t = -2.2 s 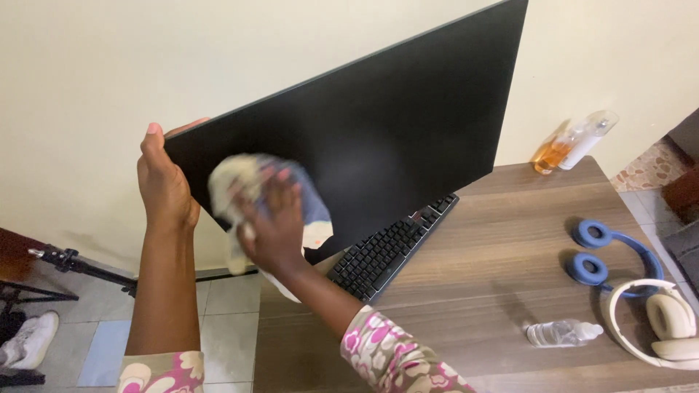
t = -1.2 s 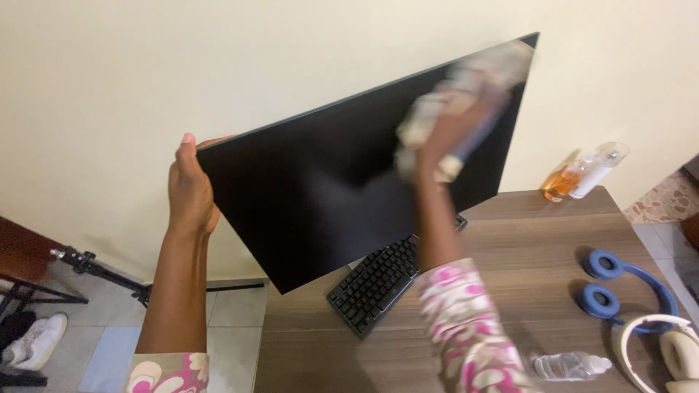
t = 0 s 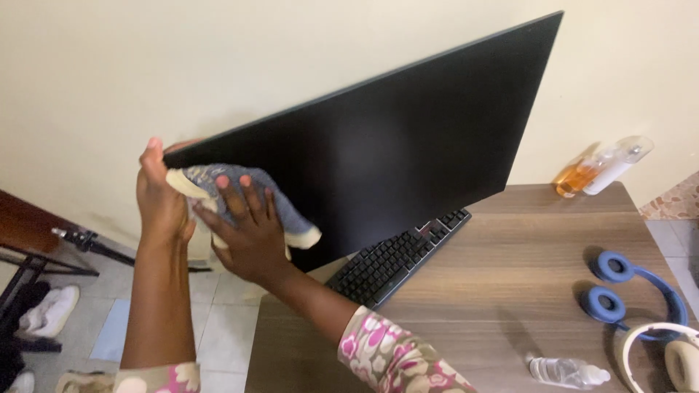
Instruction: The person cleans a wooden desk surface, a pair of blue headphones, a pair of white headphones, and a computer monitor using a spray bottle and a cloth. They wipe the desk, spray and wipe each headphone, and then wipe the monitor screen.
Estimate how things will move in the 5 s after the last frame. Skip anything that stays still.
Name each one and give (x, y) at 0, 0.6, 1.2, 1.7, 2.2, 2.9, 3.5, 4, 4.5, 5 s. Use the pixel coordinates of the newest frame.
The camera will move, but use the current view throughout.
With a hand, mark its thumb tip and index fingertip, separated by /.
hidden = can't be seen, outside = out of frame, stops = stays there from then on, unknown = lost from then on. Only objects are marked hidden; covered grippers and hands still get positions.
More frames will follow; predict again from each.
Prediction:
black computer monitor: (371, 158) (346, 168) (361, 162) (370, 167) (344, 177) (362, 164) (358, 170) (367, 165) (362, 160) (362, 172)
blue and cream cloth: (246, 205) (497, 93) (458, 206) (257, 217) (464, 89) (234, 205) (485, 114) (324, 156) (330, 222) (480, 177)
left hand: (155, 141)/(200, 143) (155, 144)/(196, 141) (156, 148)/(196, 144) (148, 150)/(196, 149) (145, 156)/(195, 152) (149, 153)/(196, 152) (148, 156)/(201, 159) (136, 160)/(208, 147) (144, 152)/(182, 163) (146, 164)/(197, 151)
right hand: (214, 235)/(199, 208) (533, 47)/(568, 43) (463, 193)/(490, 198) (234, 245)/(221, 221) (476, 78)/(493, 45) (227, 229)/(214, 203) (486, 112)/(506, 96) (308, 166)/(350, 142) (325, 236)/(331, 196) (469, 175)/(492, 166)

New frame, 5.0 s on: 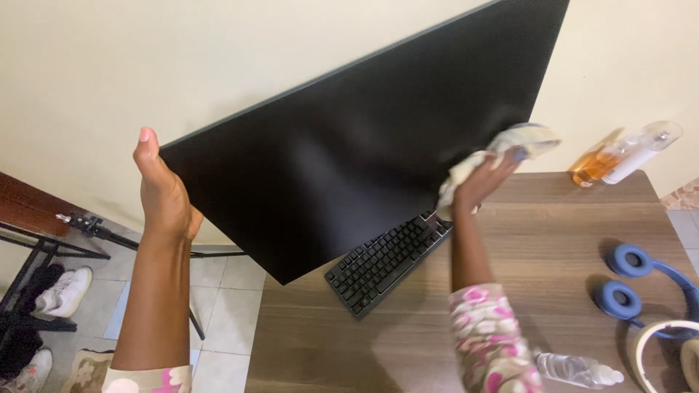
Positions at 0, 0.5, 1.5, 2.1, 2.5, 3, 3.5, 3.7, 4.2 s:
black computer monitor: (371, 147) (378, 138) (403, 130) (356, 162) (353, 171) (334, 179) (345, 177) (351, 170) (364, 159)
blue and cream cloth: (497, 156) (293, 261) (323, 127) (309, 286) (389, 328) (413, 355) stops
black keyboard: (391, 259) (391, 259) (391, 259) (391, 259) (391, 259) (391, 259) (408, 245) (428, 244) (483, 252)
left hand: (141, 135)/(197, 123) (152, 132)/(198, 132) (154, 115)/(197, 130) (136, 159)/(167, 149) (170, 184)/(209, 168) (174, 197)/(221, 181) (175, 178)/(202, 167) (170, 190)/(202, 172) (172, 182)/(196, 178)
right hand: (486, 154)/(511, 144) (282, 286)/(270, 273) (303, 127)/(318, 96) (304, 304)/(305, 303) (402, 319)/(394, 302) (380, 295)/(394, 271) (320, 296)/(340, 273) (354, 301)/(360, 276) (384, 252)/(394, 233)

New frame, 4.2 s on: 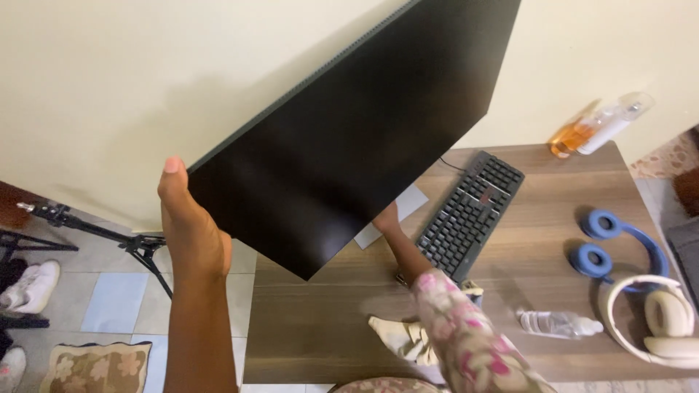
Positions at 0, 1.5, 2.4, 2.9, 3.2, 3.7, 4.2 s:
black computer monitor: (360, 136) (396, 232) (387, 248) stops
blue and cream cloth: (415, 333) (415, 333) (415, 333) (468, 356) outside outside outside
clear spray bottle: (557, 324) (557, 324) (569, 347) outside outside outside outside
left hand: (170, 163)/(189, 160) outside/(375, 384) outside outside/(489, 380) outside outside outside
right hand: (377, 231)/(386, 212) (401, 255)/(399, 234) (562, 346)/(635, 356) outside outside outside outside

